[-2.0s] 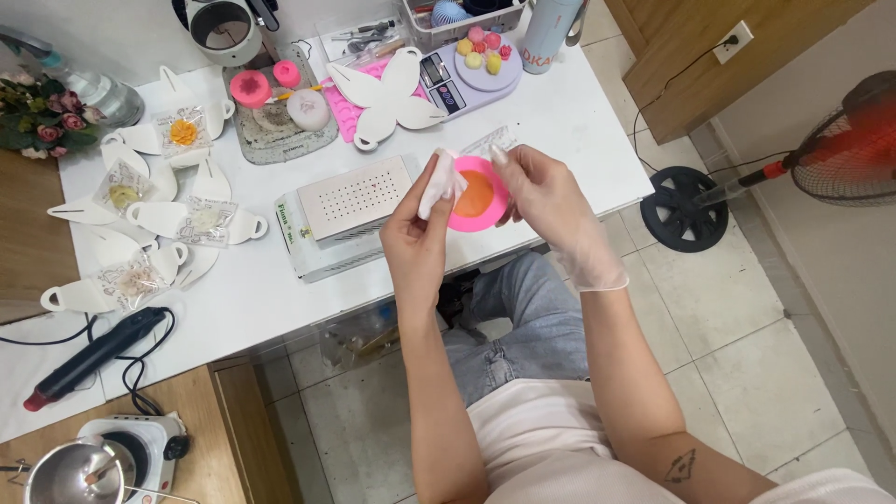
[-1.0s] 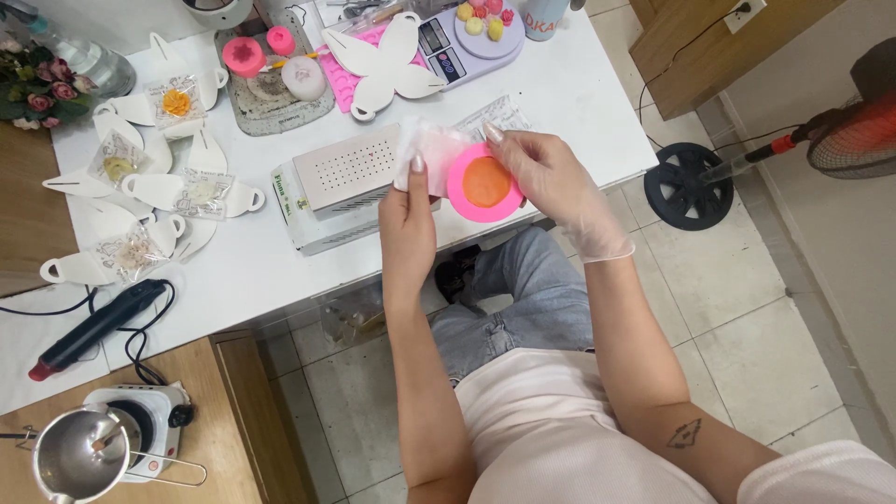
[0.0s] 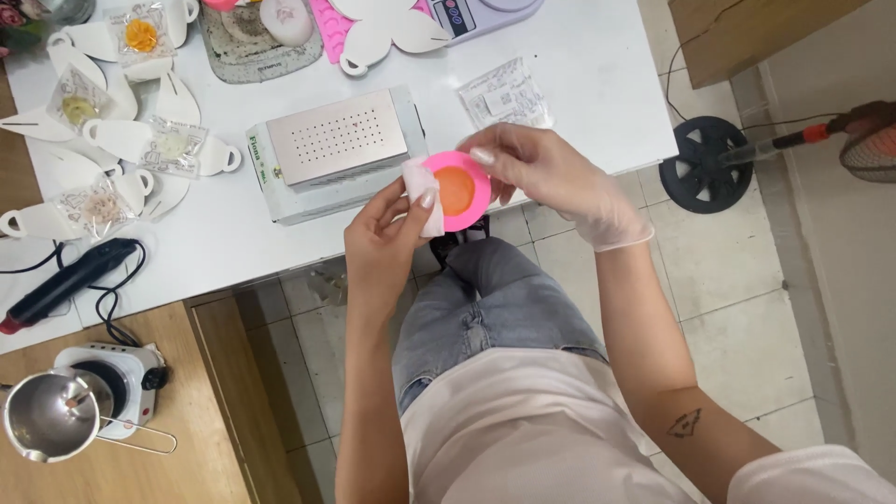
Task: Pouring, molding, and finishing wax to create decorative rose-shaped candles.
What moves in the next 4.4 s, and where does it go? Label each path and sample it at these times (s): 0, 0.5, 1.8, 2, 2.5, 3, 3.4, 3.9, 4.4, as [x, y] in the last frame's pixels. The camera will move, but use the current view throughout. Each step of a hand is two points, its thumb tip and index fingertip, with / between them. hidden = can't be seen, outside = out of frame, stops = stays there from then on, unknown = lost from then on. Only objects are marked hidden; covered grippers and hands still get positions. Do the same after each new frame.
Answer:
round pink silicone rose mold: [455, 190] [469, 142] [410, 103] [410, 100] [404, 99] [405, 102] [403, 103] [408, 107] [394, 103]
orange wax rose candle: [454, 190] [469, 142] [410, 104] [409, 102] [404, 99] [405, 102] [403, 103] [408, 107] [395, 106]
white tissue: [423, 193] [440, 146] [376, 104] [375, 100] [370, 102] [380, 116] [385, 127] [394, 133] [398, 134]
left hand: [423, 200]/[412, 174] [442, 141]/[433, 137] [372, 103]/[383, 100] [373, 99]/[383, 95] [374, 94]/[383, 111] [381, 90]/[378, 126] [374, 84]/[392, 116] [387, 86]/[399, 114] [367, 101]/[374, 121]
right hand: [475, 157]/[464, 160] [499, 128]/[478, 115] [435, 92]/[419, 75] [435, 85]/[423, 71] [423, 79]/[418, 70] [422, 82]/[412, 64] [418, 83]/[401, 63] [416, 92]/[394, 69] [409, 91]/[415, 89]

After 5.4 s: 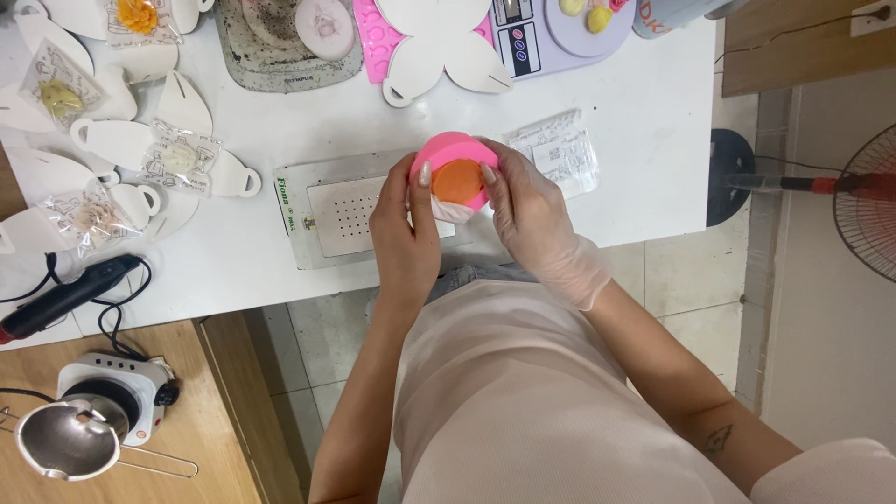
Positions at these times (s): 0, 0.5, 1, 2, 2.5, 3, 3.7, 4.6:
round pink silicone rose mold: [455, 172] [460, 187] [467, 178] [435, 183] [502, 128] [543, 125] [554, 86] [464, 85]
orange wax rose candle: [456, 181] [465, 194] [470, 182] [438, 187] [511, 125] [552, 121] [560, 85] [465, 92]
white tissue: [451, 210] [453, 224] [463, 213] [417, 217] [332, 169] [379, 65] outside outside
left hand: [419, 172]/[425, 157] [431, 184]/[434, 171] [435, 168]/[445, 151] [417, 234]/[389, 203] [324, 164]/[321, 168] [364, 43]/[390, 40] outside [423, 82]/[439, 78]
right hand: [487, 168]/[485, 142] [488, 182]/[481, 147] [495, 167]/[490, 145] [455, 168]/[454, 154] [529, 114]/[520, 108] [575, 112]/[563, 105] [586, 76]/[578, 72] [497, 94]/[509, 29]

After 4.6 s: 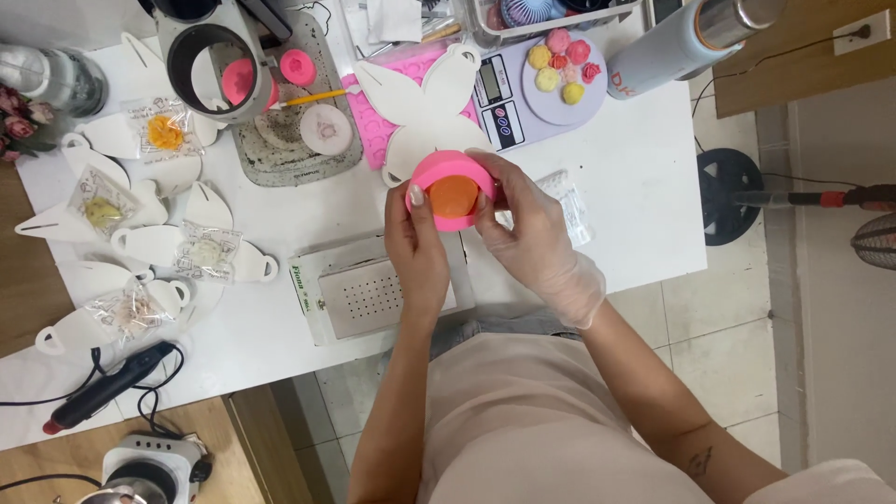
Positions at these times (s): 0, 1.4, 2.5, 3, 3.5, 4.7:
round pink silicone rose mold: [451, 190] [457, 231] [436, 216] [438, 223] [436, 220] [458, 228]
orange wax rose candle: [452, 196] [458, 234] [437, 219] [439, 224] [440, 221] [458, 228]
left hand: [415, 190]/[430, 181] [425, 214]/[433, 215] [404, 180]/[424, 199] [426, 188]/[418, 210] [416, 189]/[423, 192] [433, 200]/[438, 222]
right hand: [480, 197]/[483, 147] [484, 216]/[483, 192] [457, 196]/[455, 185] [461, 202]/[457, 189] [467, 219]/[470, 199] [489, 216]/[482, 200]

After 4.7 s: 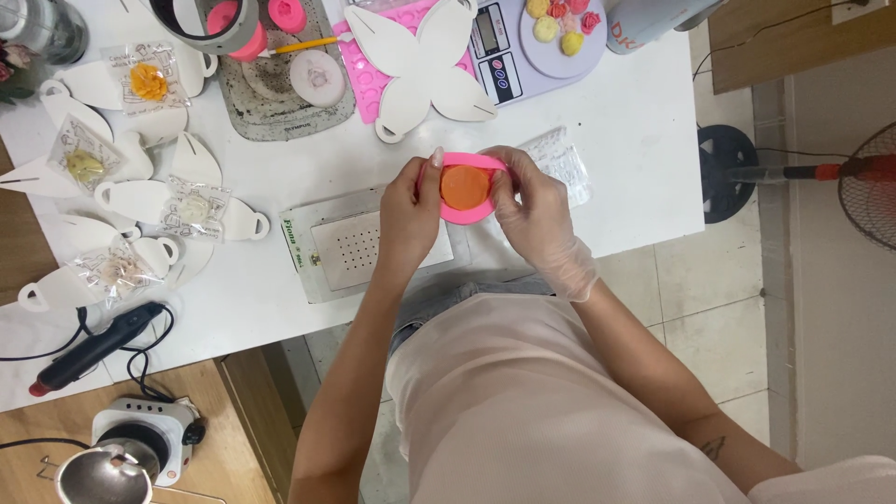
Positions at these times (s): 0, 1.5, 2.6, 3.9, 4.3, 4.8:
round pink silicone rose mold: [465, 186] [471, 192] [456, 196] [199, 447] [184, 439] [164, 443]
orange wax rose candle: [465, 186] [469, 194] [453, 203] [202, 451] [179, 441] [164, 444]
left hand: [439, 156]/[442, 181] [430, 164]/[453, 185] [408, 169]/[445, 171] [156, 465]/[180, 430] [146, 472]/[167, 439] [135, 470]/[157, 441]
right hand: [497, 171]/[490, 155] [501, 176]/[489, 176] [485, 171]/[465, 170] [161, 437]/[173, 435] [165, 413]/[173, 417] [137, 434]/[150, 426]

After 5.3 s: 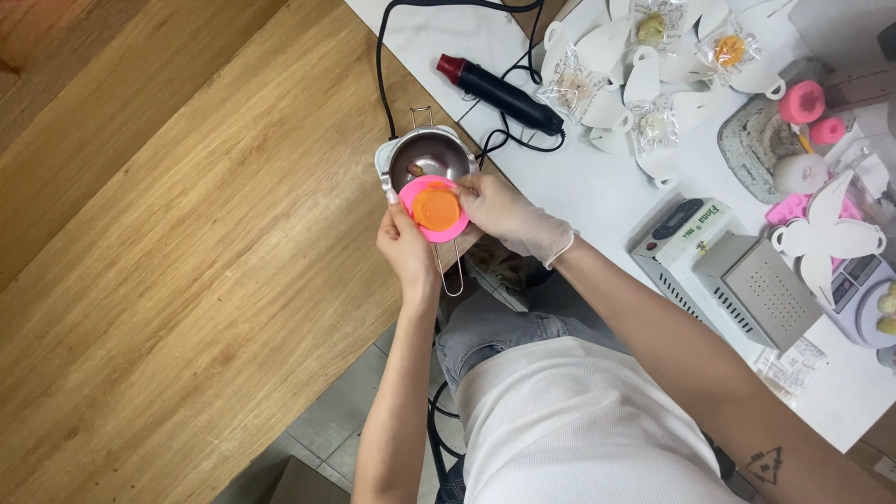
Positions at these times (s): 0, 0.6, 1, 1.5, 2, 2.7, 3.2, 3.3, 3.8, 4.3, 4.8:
left hand: [392, 202]/[418, 204] [391, 190]/[419, 199] [395, 193]/[422, 199] [392, 199]/[421, 203] [393, 197]/[422, 196] [403, 212]/[422, 196] [402, 204]/[429, 191] [403, 202]/[429, 188] [399, 203]/[427, 190] [390, 193]/[414, 182] [385, 189]/[409, 179]
right hand: [454, 188]/[447, 191] [463, 195]/[456, 200] [464, 194]/[449, 203] [461, 191]/[455, 214] [464, 193]/[446, 210] [461, 200]/[441, 203] [461, 200]/[439, 204] [461, 200]/[440, 205] [463, 194]/[437, 207] [467, 193]/[444, 221] [463, 211]/[443, 223]

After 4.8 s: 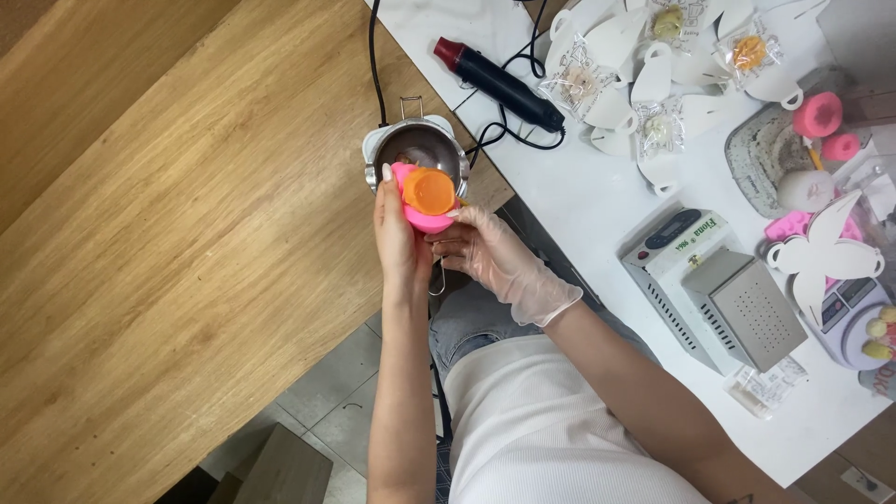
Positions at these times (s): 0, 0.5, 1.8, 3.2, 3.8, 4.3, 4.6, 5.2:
round pink silicone rose mold: [423, 204] [426, 202] [432, 204] [410, 183] [417, 179] [421, 183] [411, 197] [405, 207]
orange wax rose candle: [430, 192] [436, 192] [431, 192] [439, 193] [448, 188] [453, 189] [475, 169] [475, 178]
left hand: [383, 177]/[408, 169] [390, 174]/[414, 178] [386, 172]/[414, 168] [392, 162]/[414, 172] [405, 157]/[420, 169] [412, 159]/[423, 169] [394, 163]/[403, 166] [373, 174]/[390, 184]
right hand: [463, 207]/[441, 216] [462, 203]/[442, 214] [451, 214]/[441, 197] [429, 211]/[425, 158] [441, 204]/[443, 163] [448, 203]/[450, 163] [468, 181]/[473, 142] [505, 156]/[459, 151]

